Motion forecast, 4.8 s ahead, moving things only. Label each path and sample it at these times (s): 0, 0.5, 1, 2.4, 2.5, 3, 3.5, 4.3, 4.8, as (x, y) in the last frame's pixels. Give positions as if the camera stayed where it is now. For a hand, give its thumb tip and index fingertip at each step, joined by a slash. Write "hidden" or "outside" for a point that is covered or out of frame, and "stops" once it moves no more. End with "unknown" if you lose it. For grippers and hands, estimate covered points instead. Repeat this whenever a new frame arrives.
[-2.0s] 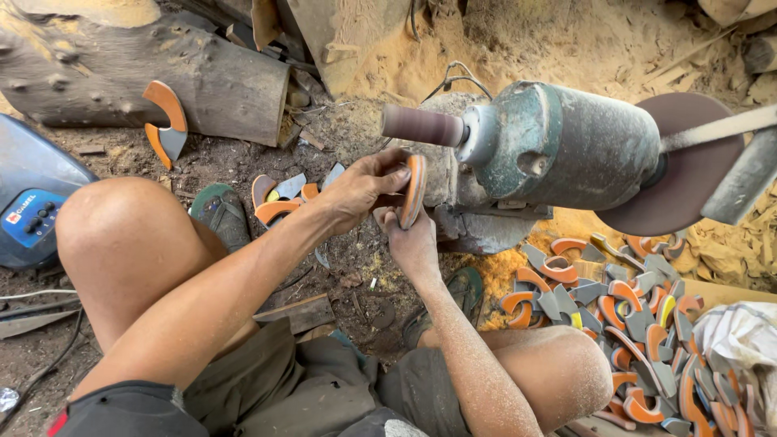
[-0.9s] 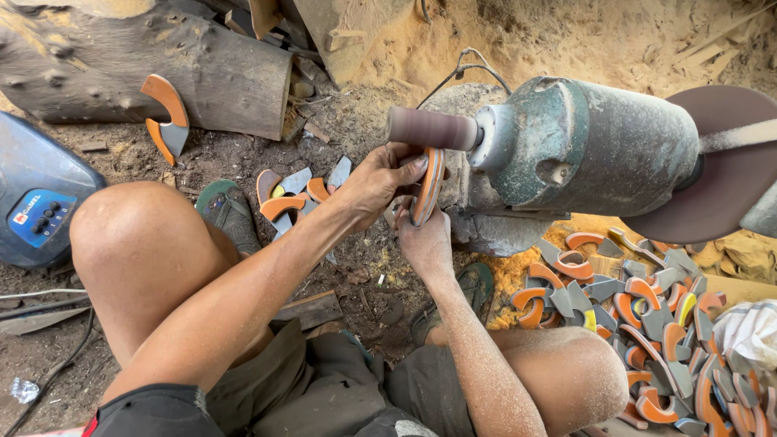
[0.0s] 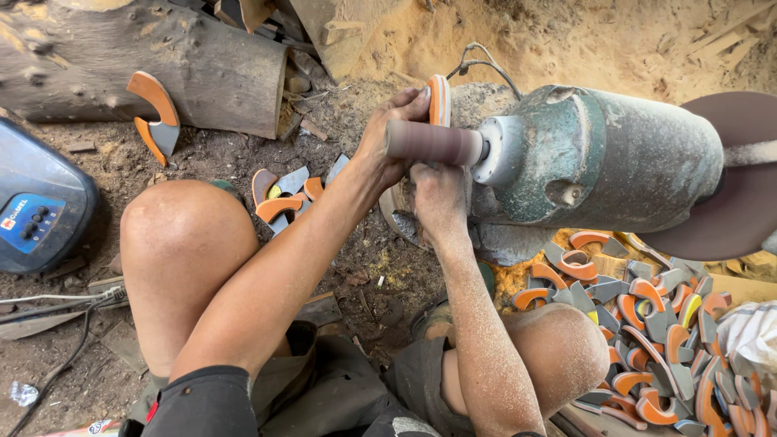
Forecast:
curved orange and grey layered piece: (438, 125) (430, 174) (434, 212) (442, 120) (442, 122) (427, 209) (425, 210) (430, 150) (431, 168)
left hand: (424, 91)/(430, 88) (425, 148)/(433, 140) (430, 194)/(442, 167) (426, 83)/(433, 87) (428, 89)/(434, 89) (424, 167)/(434, 163) (423, 166)/(429, 169) (417, 95)/(424, 103) (415, 125)/(423, 124)
right hand: (425, 176)/(421, 183) (411, 211)/(413, 219) (396, 237)/(390, 242) (414, 170)/(410, 179) (413, 176)/(407, 184) (387, 233)/(380, 231) (364, 231)/(358, 221) (397, 178)/(395, 170) (394, 197)/(390, 191)

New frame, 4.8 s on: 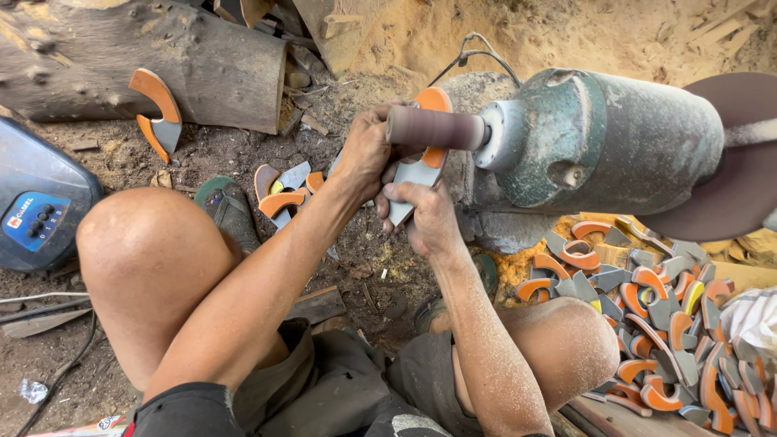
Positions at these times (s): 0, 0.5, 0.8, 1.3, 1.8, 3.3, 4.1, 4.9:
curved orange and grey layered piece: (429, 158) (429, 200) (443, 211) (446, 201) (442, 169) (439, 213) (446, 129) (445, 211)
left hand: (412, 115)/(420, 115) (420, 172)/(433, 155) (425, 180)/(445, 156) (427, 168)/(445, 152) (430, 107)/(440, 110) (425, 183)/(441, 162) (432, 82)/(431, 80) (436, 173)/(443, 147)
right hand: (392, 187)/(388, 182) (399, 235)/(441, 206) (461, 224)/(450, 235) (472, 212)/(459, 218) (462, 179)/(443, 198) (460, 229)/(440, 234) (451, 150)/(436, 165) (460, 225)/(433, 246)

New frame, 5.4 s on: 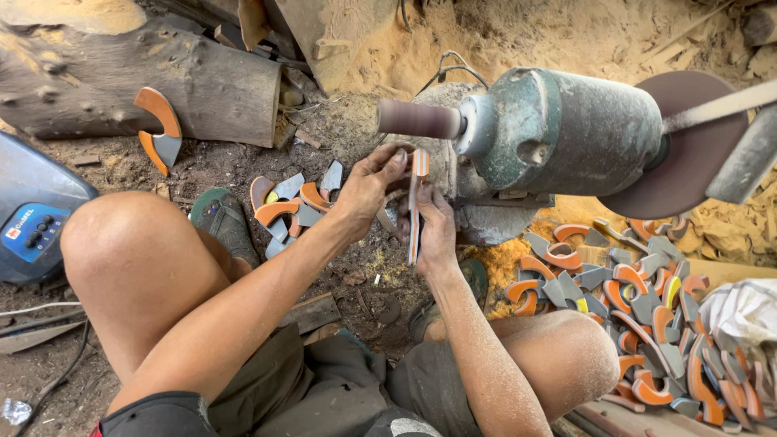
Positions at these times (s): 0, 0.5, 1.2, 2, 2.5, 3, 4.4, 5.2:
curved orange and grey layered piece: (416, 206) (417, 187) (402, 180) (447, 107) (446, 108) (428, 146) (433, 136) (433, 148)
left hand: (404, 160)/(417, 156) (416, 139)/(429, 140) (398, 135)/(409, 121) (422, 118)/(428, 110) (428, 119)/(431, 116) (415, 144)/(425, 141) (420, 123)/(422, 119) (418, 142)/(431, 137)
right hand: (430, 184)/(408, 195) (436, 159)/(416, 182) (413, 188)/(396, 202) (414, 148)/(410, 159) (414, 153)/(412, 162) (412, 180)/(409, 206) (413, 173)/(428, 181) (436, 172)/(439, 180)

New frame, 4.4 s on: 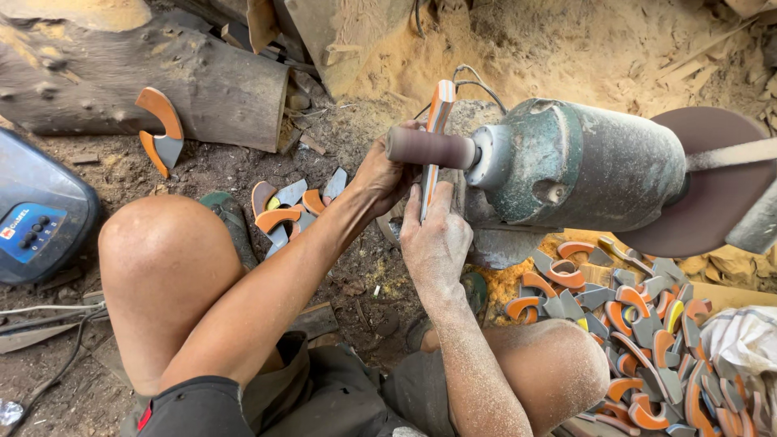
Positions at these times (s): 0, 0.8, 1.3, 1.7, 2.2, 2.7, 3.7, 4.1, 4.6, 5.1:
curved orange and grey layered piece: (433, 152) (433, 164) (435, 191) (439, 171) (443, 160) (431, 199) (420, 170) (425, 158) (426, 178) (426, 162)
left hand: (420, 137)/(422, 133) (419, 157)/(431, 151) (417, 177)/(428, 167) (424, 156)/(436, 151) (429, 148)/(435, 140) (410, 183)/(413, 174) (410, 95)/(422, 93) (412, 87)/(427, 80) (405, 117)/(416, 111) (402, 91)/(416, 85)
right hand: (414, 191)/(428, 199) (437, 191)/(439, 197) (444, 211)/(439, 210) (440, 196)/(436, 203) (441, 189)/(437, 186) (444, 219)/(438, 218) (436, 186)/(418, 176) (437, 178)/(423, 175) (441, 194)/(428, 189) (443, 174)/(433, 171)

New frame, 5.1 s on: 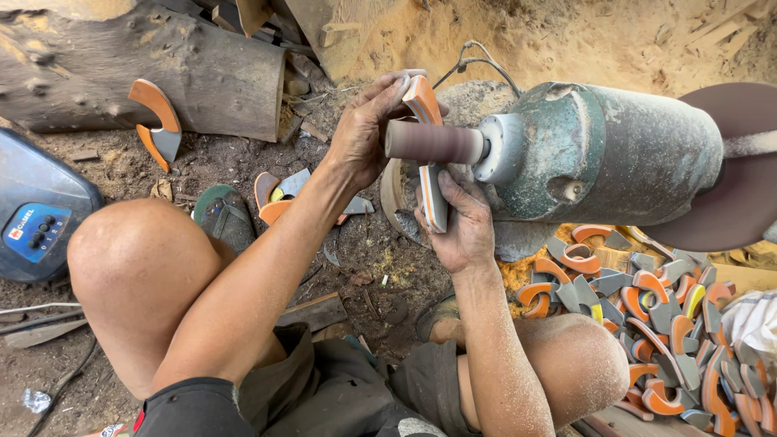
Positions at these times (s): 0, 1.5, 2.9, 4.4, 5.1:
curved orange and grey layered piece: (430, 161) (421, 230) (434, 159) (425, 147) (435, 120)
left hand: (401, 83)/(418, 74) (418, 160)/(439, 173) (415, 162)/(428, 160) (422, 157)/(429, 148) (434, 141)/(435, 130)
right hand: (448, 175)/(437, 171) (437, 233)/(413, 220) (403, 192)/(407, 198) (420, 193)/(434, 164) (429, 175)/(435, 176)

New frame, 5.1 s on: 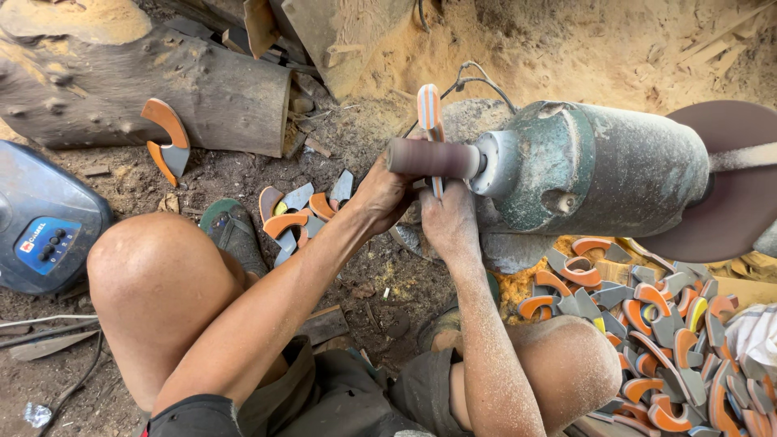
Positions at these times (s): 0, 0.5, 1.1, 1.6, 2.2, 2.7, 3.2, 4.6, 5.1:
curved orange and grey layered piece: (433, 137) (412, 179) (418, 215) (431, 178) (433, 181) (425, 212) (430, 179) (426, 192) (426, 234)
left hand: (433, 157)/(434, 147) (401, 173)/(409, 160) (404, 179)/(409, 162) (421, 167)/(425, 133) (422, 164)/(425, 136) (418, 180)/(429, 168) (419, 152)/(428, 127) (415, 159)/(418, 132) (422, 203)/(429, 179)
right hand: (428, 190)/(434, 190) (417, 218)/(418, 199) (397, 223)/(402, 229) (408, 196)/(410, 205) (407, 196)/(412, 209) (401, 224)/(406, 243) (407, 198)/(413, 215) (406, 197)/(408, 205) (403, 245)/(402, 257)

